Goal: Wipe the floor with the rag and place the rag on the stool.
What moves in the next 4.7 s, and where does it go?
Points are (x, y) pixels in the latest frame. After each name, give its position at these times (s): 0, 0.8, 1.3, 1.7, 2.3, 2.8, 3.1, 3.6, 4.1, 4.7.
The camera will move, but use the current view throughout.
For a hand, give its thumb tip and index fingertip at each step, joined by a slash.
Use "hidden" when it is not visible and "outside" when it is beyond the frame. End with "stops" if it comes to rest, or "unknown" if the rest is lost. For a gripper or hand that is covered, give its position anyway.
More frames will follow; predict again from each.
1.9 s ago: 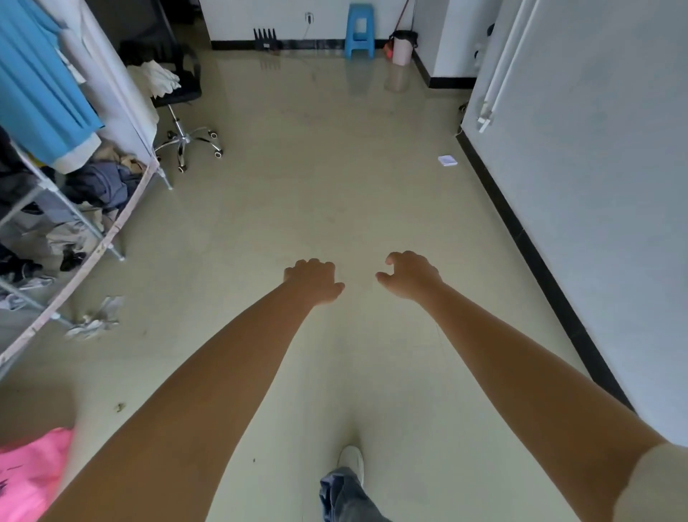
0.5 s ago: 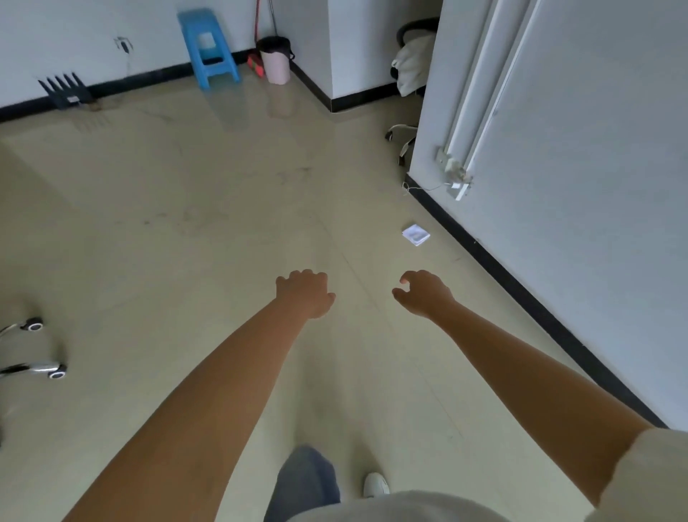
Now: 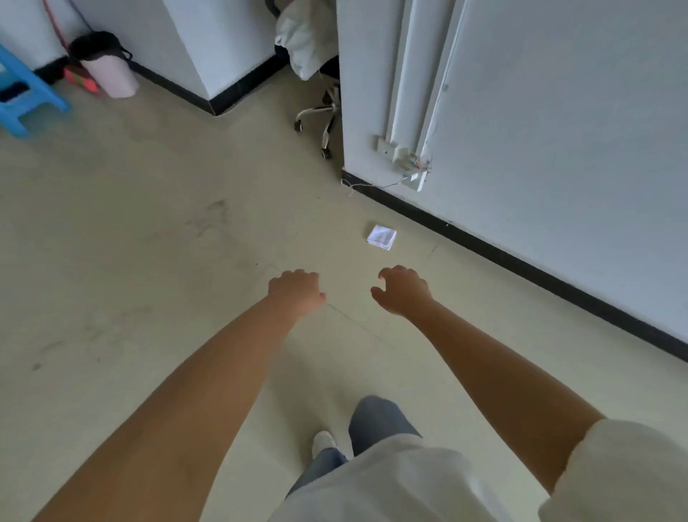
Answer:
folded white rag: (382, 237) (382, 237) (382, 237) (392, 245) (420, 323) (434, 290) (412, 297) (407, 312) (408, 321) (427, 344)
left hand: (321, 290)/(310, 281) (364, 209)/(358, 210) (369, 240)/(366, 239) (382, 245)/(382, 243) (399, 300)/(405, 297) (392, 272)/(398, 267) (402, 272)/(410, 266) (412, 292)/(423, 292) (408, 311)/(413, 314) (421, 340)/(432, 339)
right hand: (375, 287)/(380, 277) (386, 228)/(387, 232) (385, 245)/(389, 244) (397, 252)/(399, 248) (415, 322)/(427, 326) (427, 284)/(436, 281) (406, 293)/(409, 295) (400, 324)/(408, 321) (405, 339)/(411, 330) (412, 362)/(414, 357)

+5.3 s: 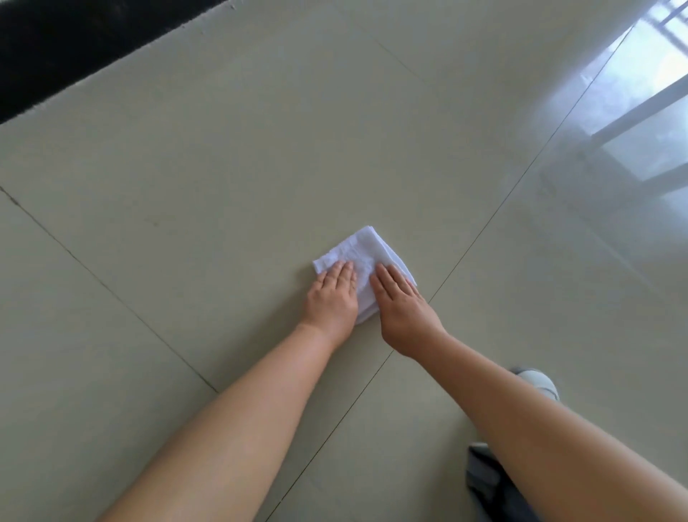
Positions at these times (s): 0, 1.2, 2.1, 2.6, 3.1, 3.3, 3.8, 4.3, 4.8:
folded white rag: (364, 269) (314, 158) (358, 121) (396, 140) (454, 202) (441, 157) (398, 80) (467, 110) (490, 117)
left hand: (342, 304)/(337, 307) (318, 184)/(299, 154) (348, 139)/(339, 112) (388, 165)/(384, 137) (445, 218)/(438, 193) (441, 185)/(427, 155) (408, 106)/(382, 87) (476, 134)/(455, 113) (496, 135)/(480, 117)
right hand: (385, 300)/(372, 261) (337, 172)/(318, 148) (377, 139)/(370, 114) (424, 161)/(410, 140) (491, 232)/(470, 202) (482, 173)/(457, 149) (433, 87)/(405, 71) (509, 118)/(480, 103) (521, 126)/(501, 108)

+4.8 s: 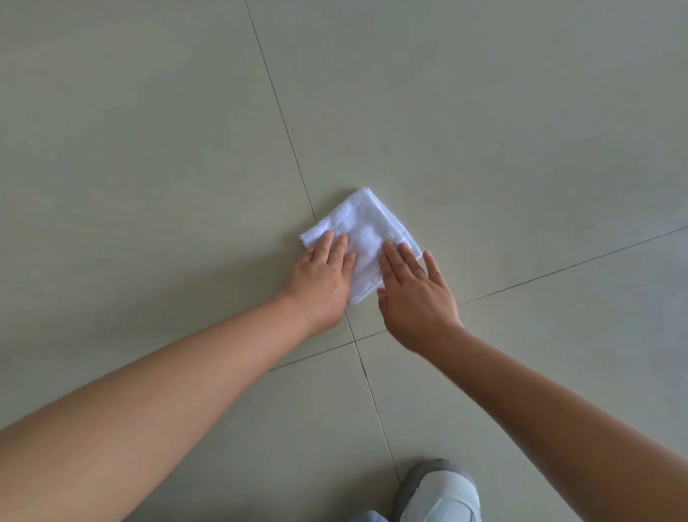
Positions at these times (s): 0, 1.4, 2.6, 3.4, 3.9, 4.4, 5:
folded white rag: (362, 241) (503, 224) (484, 222) outside outside outside (633, 60)
left hand: (336, 274)/(350, 234) (472, 253)/(482, 215) (446, 238)/(465, 208) (670, 148)/(666, 116) outside outside (599, 89)/(582, 72)
right hand: (380, 280)/(383, 237) (521, 273)/(526, 241) (492, 275)/(496, 243) outside outside outside (657, 104)/(630, 67)

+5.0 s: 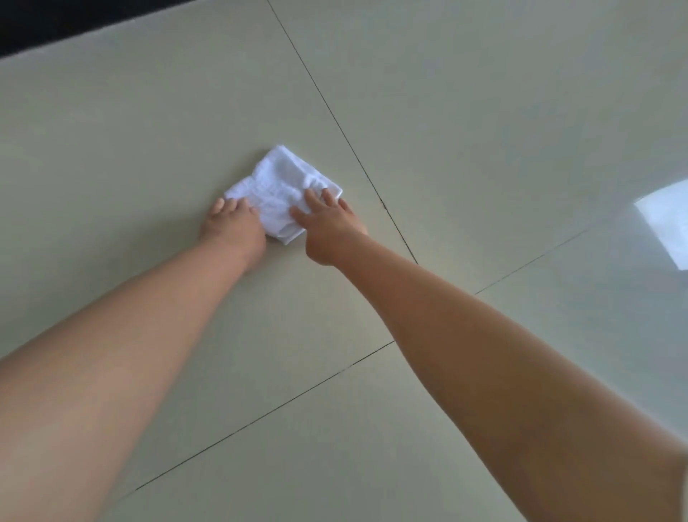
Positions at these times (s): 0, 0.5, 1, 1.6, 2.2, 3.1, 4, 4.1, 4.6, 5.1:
folded white rag: (282, 192) (254, 243) (262, 210) (557, 153) (583, 178) (646, 135) (428, 381) outside hidden hidden
left hand: (246, 228)/(247, 204) (230, 267)/(229, 237) (230, 254)/(238, 230) (550, 180)/(530, 175) (570, 207)/(546, 192) (638, 156)/(620, 161) (381, 384)/(360, 384) outside unknown
right hand: (315, 231)/(289, 195) (302, 306)/(288, 262) (303, 243)/(290, 211) (599, 179)/(573, 151) (615, 201)/(595, 170) (679, 180)/(652, 174) (465, 386)/(455, 371) outside unknown

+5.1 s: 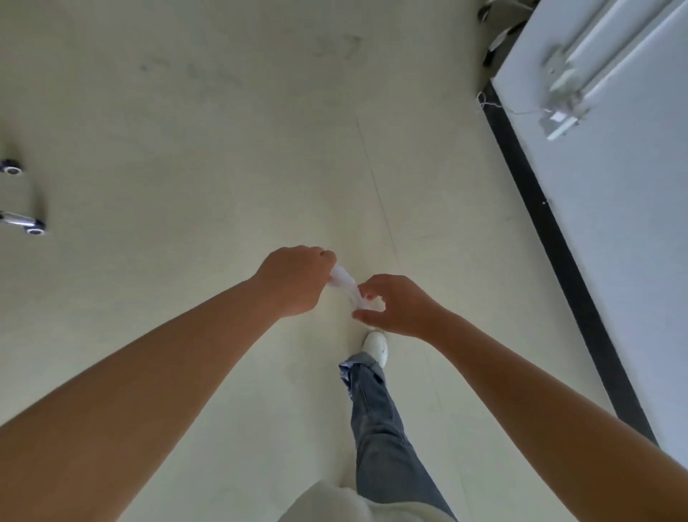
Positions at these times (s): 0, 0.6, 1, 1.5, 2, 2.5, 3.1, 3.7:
folded white rag: (347, 285) outside outside outside outside outside outside outside
left hand: (319, 264)/(323, 256) outside outside outside outside outside outside outside
right hand: (353, 312)/(354, 293) outside outside outside outside outside outside outside

